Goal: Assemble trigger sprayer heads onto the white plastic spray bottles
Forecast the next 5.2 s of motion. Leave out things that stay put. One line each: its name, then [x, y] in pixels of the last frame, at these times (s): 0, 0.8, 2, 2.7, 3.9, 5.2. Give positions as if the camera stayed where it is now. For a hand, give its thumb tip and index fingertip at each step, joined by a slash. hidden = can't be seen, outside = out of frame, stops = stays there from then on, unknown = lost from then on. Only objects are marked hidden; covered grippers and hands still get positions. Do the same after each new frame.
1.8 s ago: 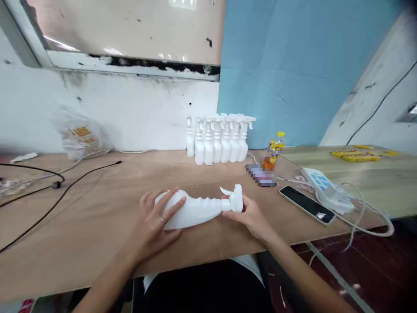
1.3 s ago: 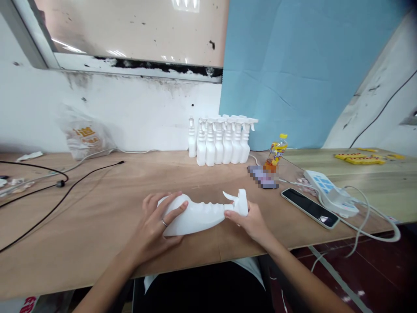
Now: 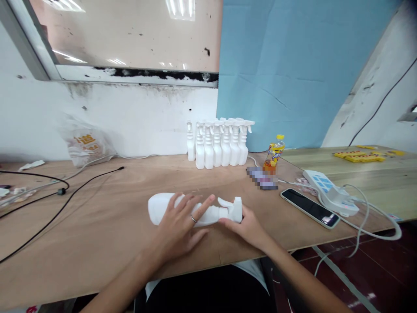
white plastic spray bottle: [177, 210] [178, 163] [191, 155] stops
white trigger sprayer head: [235, 210] [177, 139] [189, 128] stops
left hand: [209, 225]/[216, 198] [181, 174]/[179, 167] [208, 245]/[214, 215] [214, 290]/[227, 250] [221, 297]/[239, 274] [201, 237]/[204, 230]
right hand: [224, 219]/[227, 209] [234, 210]/[233, 192] [209, 289]/[207, 250] [207, 307]/[211, 309] outside/[219, 311] [229, 210]/[216, 212]

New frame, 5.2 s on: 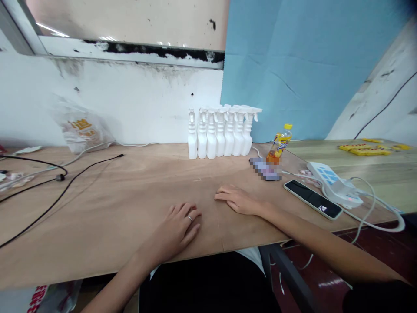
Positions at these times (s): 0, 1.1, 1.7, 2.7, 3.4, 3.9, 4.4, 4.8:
white plastic spray bottle: [192, 144] [192, 144] [192, 144] [194, 142] [192, 166] [191, 190] stops
white trigger sprayer head: [192, 114] [192, 114] [192, 114] [192, 113] [209, 137] [224, 159] stops
left hand: [204, 225]/[207, 218] [203, 226]/[207, 218] [203, 226]/[208, 218] [197, 156]/[195, 149] unknown
right hand: [231, 200]/[219, 201] [231, 202]/[220, 205] [234, 203]/[221, 206] [227, 177]/[218, 176] [227, 168]/[222, 169] [227, 162]/[226, 170] [226, 172]/[223, 163] [225, 169]/[224, 166]

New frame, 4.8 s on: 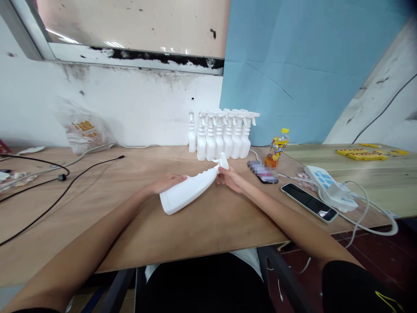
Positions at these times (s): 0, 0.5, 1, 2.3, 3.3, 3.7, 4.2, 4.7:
white plastic spray bottle: [186, 192] [188, 192] [189, 184] [140, 143] stops
white trigger sprayer head: [222, 161] [222, 162] [230, 160] [214, 166] [198, 167] [193, 165] stops
thin translucent dip tube: hidden hidden [216, 168] [236, 200] [242, 187] stops
slim metal screwdriver: hidden hidden hidden hidden hidden hidden [243, 154] [248, 164]
left hand: [193, 179]/[191, 187] [193, 177]/[193, 174] [195, 193]/[195, 174] [149, 148]/[130, 144] [204, 173]/[201, 170] [198, 166]/[196, 169] [192, 161]/[198, 171] [195, 162]/[199, 172]
right hand: [223, 171]/[222, 169] [222, 171]/[222, 170] [227, 169]/[228, 165] [224, 169]/[227, 172] [261, 160]/[261, 159] [284, 172]/[285, 172] [245, 166]/[247, 167] [248, 176]/[252, 176]

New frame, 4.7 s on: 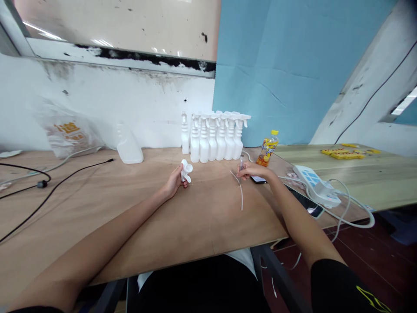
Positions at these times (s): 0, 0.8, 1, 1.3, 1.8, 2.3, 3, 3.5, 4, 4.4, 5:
white plastic spray bottle: [185, 141] [185, 141] [185, 141] [185, 141] [185, 141] [185, 141] [186, 138] [180, 142] [185, 159] [193, 183] [192, 179]
white trigger sprayer head: [186, 170] [190, 177] [190, 177] [189, 178] [189, 177] [200, 185] [204, 187] stops
white trigger sprayer head: [184, 117] [184, 117] [184, 117] [184, 117] [184, 117] [184, 117] [186, 117] [180, 116] [201, 135] [228, 159] [227, 157]
slim metal screwdriver: [241, 165] [213, 183] [215, 181] [215, 179] [209, 190] [228, 176] [232, 170] [231, 170] [240, 160] stops
left hand: [188, 164]/[192, 174] [198, 170]/[196, 178] [199, 170]/[195, 178] [197, 170]/[194, 182] [194, 167]/[195, 183] [206, 180]/[196, 186] [195, 156]/[192, 147] [188, 158]/[186, 151] unknown
right hand: [241, 177]/[246, 177] [210, 183]/[204, 181] [211, 180]/[206, 181] [213, 178]/[207, 182] [206, 188]/[198, 186] [223, 176]/[220, 180] [228, 165]/[228, 176] [227, 167]/[227, 178] [236, 156]/[231, 162] [230, 162]/[233, 169] [230, 164]/[233, 166]

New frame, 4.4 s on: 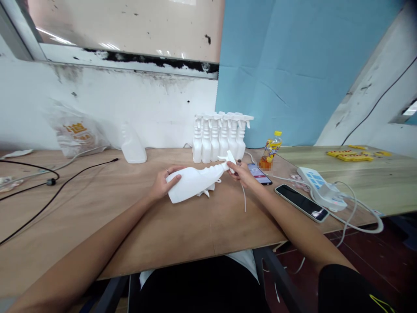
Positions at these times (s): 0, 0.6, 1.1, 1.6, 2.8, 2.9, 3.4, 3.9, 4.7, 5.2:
white plastic spray bottle: [194, 183] [193, 179] [200, 177] [196, 177] [160, 147] [159, 146] [155, 145] [154, 144] stops
white trigger sprayer head: [207, 190] [207, 190] [207, 190] [207, 190] [207, 190] [207, 190] [207, 190] [207, 190] [205, 187] [204, 178]
white trigger sprayer head: [229, 159] [228, 158] [233, 157] [231, 156] [214, 170] [215, 169] [218, 159] [224, 157] [217, 161] [230, 158]
thin translucent dip tube: hidden hidden hidden hidden [261, 188] [263, 190] [239, 201] [240, 194] [233, 203] [246, 201]
slim metal screwdriver: [238, 163] [240, 162] [241, 163] [241, 162] [233, 169] [234, 169] [232, 173] [229, 176] [228, 181] [237, 183]
left hand: [185, 176]/[188, 170] [186, 169]/[191, 170] [198, 192]/[197, 167] [189, 182]/[196, 174] [174, 159]/[153, 149] [173, 157]/[153, 149] [169, 156]/[149, 147] [167, 154]/[147, 146] [212, 189]/[212, 182] [208, 182]/[210, 177]
right hand: [232, 163]/[235, 170] [232, 165]/[235, 166] [232, 164]/[235, 160] [231, 166]/[235, 161] [226, 170]/[221, 168] [227, 170]/[222, 167] [230, 169]/[227, 164] [234, 168]/[237, 163] [229, 166]/[231, 168] [234, 161]/[239, 166]

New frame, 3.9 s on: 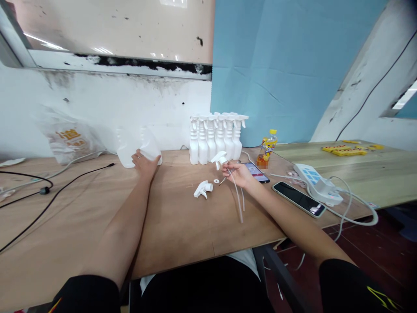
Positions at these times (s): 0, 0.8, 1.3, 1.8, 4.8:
white trigger sprayer head: [203, 189] [202, 189] [201, 180] [199, 179] [197, 182]
white trigger sprayer head: [220, 158] [214, 162] [226, 158] [234, 152] [191, 174]
thin translucent dip tube: [238, 194] [231, 203] [244, 201] [247, 188] [247, 188]
slim metal screwdriver: [227, 177] [226, 182] [235, 184] [242, 158] hidden
left hand: [164, 157]/[143, 150] [210, 190]/[210, 183] [206, 184]/[208, 179] [206, 183]/[208, 173] [204, 178]/[200, 172]
right hand: [231, 169]/[234, 163] [226, 167]/[228, 168] [231, 161]/[236, 166] [239, 154]/[238, 154] unknown

